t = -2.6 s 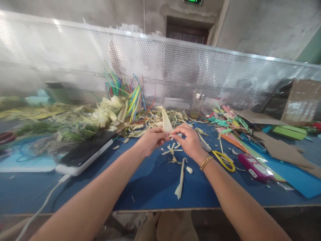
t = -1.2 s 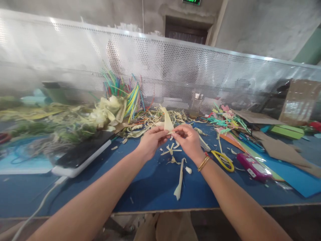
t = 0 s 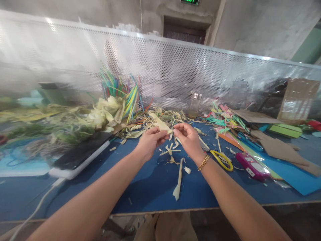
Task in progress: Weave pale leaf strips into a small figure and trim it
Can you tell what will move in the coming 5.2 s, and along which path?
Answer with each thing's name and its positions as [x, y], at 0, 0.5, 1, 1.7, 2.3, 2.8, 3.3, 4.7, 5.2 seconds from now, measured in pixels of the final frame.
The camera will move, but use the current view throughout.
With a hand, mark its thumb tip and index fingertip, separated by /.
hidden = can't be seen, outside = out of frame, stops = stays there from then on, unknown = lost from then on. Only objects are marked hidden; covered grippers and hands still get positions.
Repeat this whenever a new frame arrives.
red and yellow handled scissors: [215, 156] [215, 156] [215, 156] [215, 156] [210, 157] [214, 154] [181, 151] [173, 150] [219, 146]
broad pale husk leaf: [161, 125] [166, 126] [172, 124] [173, 128] [167, 126] [165, 122] [163, 120] [166, 123] [158, 127]
left hand: [169, 132]/[166, 133] [172, 132]/[170, 135] [171, 133]/[168, 132] [169, 131]/[165, 133] [165, 130]/[161, 132] [164, 128]/[159, 129] [163, 126]/[159, 128] [165, 128]/[161, 129] [162, 127]/[157, 129]
right hand: [174, 130]/[174, 129] [172, 133]/[173, 135] [171, 133]/[174, 133] [171, 132]/[172, 130] [219, 167]/[216, 152] [203, 163]/[198, 146] [173, 153]/[177, 148] [169, 151]/[172, 149] [215, 143]/[221, 139]

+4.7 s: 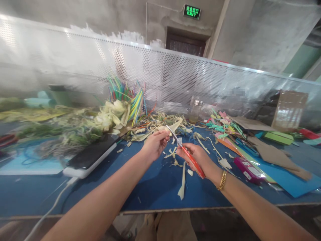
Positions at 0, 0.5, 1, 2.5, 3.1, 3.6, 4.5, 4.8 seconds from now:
red and yellow handled scissors: [185, 151] [219, 150] [226, 160] stops
broad pale husk leaf: [172, 128] [165, 132] [169, 133] [170, 135] [168, 134] [169, 137] hidden hidden
small woven leaf-strip figure: [173, 153] [173, 153] [173, 153] [174, 134] [178, 137] [175, 137] stops
left hand: [171, 133]/[167, 133] [168, 132]/[164, 133] [174, 135]/[168, 136] [180, 140]/[176, 136] [179, 138]/[177, 136] [179, 139]/[176, 137] [177, 139]/[173, 139] [178, 140]/[173, 141]
right hand: [175, 153]/[177, 152] [215, 148]/[221, 144] [201, 147]/[203, 145] [180, 134]/[178, 134] [185, 132]/[184, 132] [179, 137]/[179, 140] [178, 138]/[177, 141] [177, 137]/[177, 138]

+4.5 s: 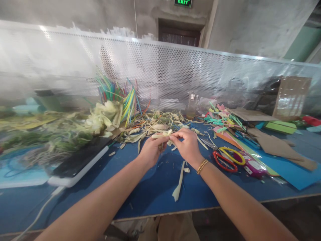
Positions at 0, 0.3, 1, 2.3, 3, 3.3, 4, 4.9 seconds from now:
small woven leaf-strip figure: [168, 135] [168, 136] [170, 138] [171, 138] [172, 138] [171, 138] [162, 131] [150, 123]
left hand: [170, 138]/[166, 138] [171, 139]/[166, 140] [172, 138]/[168, 141] [172, 137]/[170, 136] [172, 138]/[169, 137] [173, 140]/[167, 144] [163, 132]/[158, 136] [154, 123]/[150, 127]
right hand: [171, 136]/[170, 140] [170, 135]/[170, 136] [171, 137]/[173, 140] [173, 137]/[175, 141] [172, 137]/[173, 141] [172, 135]/[173, 140] [176, 127]/[174, 127] [179, 126]/[179, 125]

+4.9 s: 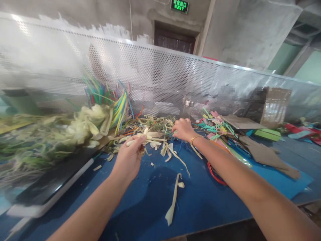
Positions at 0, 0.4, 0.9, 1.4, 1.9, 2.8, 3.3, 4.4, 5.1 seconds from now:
small woven leaf-strip figure: [144, 135] [149, 137] [158, 145] [128, 140] [148, 143] [158, 147] [158, 143] stops
left hand: [148, 136]/[143, 140] [152, 138]/[150, 143] [160, 147]/[157, 148] [128, 136]/[126, 134] [147, 140]/[148, 139] [159, 146]/[155, 148] [160, 145]/[158, 145] stops
right hand: [174, 135]/[174, 133] [175, 116]/[177, 117] [160, 145]/[160, 145] [183, 134]/[183, 134] [181, 135]/[174, 127] [161, 148]/[163, 151] [165, 148]/[169, 152] [163, 144]/[162, 148] [162, 147]/[162, 147]

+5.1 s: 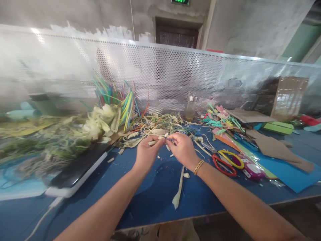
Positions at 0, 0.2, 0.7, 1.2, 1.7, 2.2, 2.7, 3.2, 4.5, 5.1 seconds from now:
small woven leaf-strip figure: [163, 137] [163, 138] [163, 138] [165, 139] [166, 140] [164, 147] stops
left hand: [166, 139]/[162, 141] [164, 138]/[160, 141] [164, 138]/[160, 141] [165, 139]/[162, 141] [165, 139]/[166, 139] [161, 144]/[162, 146] [168, 149]/[164, 153] [165, 147]/[165, 146] [166, 148]/[164, 148] [167, 149]/[165, 148]
right hand: [166, 140]/[166, 141] [164, 144]/[164, 140] [164, 143]/[169, 147] [165, 143]/[169, 145] [168, 143]/[176, 148] [168, 148]/[174, 151] [168, 149]/[175, 152] [168, 148]/[172, 151] [168, 147]/[168, 150] [168, 146]/[165, 144]

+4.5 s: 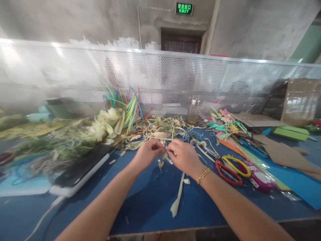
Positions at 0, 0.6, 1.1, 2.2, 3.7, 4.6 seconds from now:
left hand: [166, 151]/[164, 152] [167, 152]/[165, 151] [164, 146]/[166, 146] [166, 145]/[165, 146] [162, 142]/[160, 144] [164, 145]/[164, 146]
right hand: [168, 151]/[168, 154] [169, 150]/[166, 148] [169, 146]/[168, 147] [175, 142]/[173, 144] [178, 139]/[177, 141] [174, 147]/[175, 149]

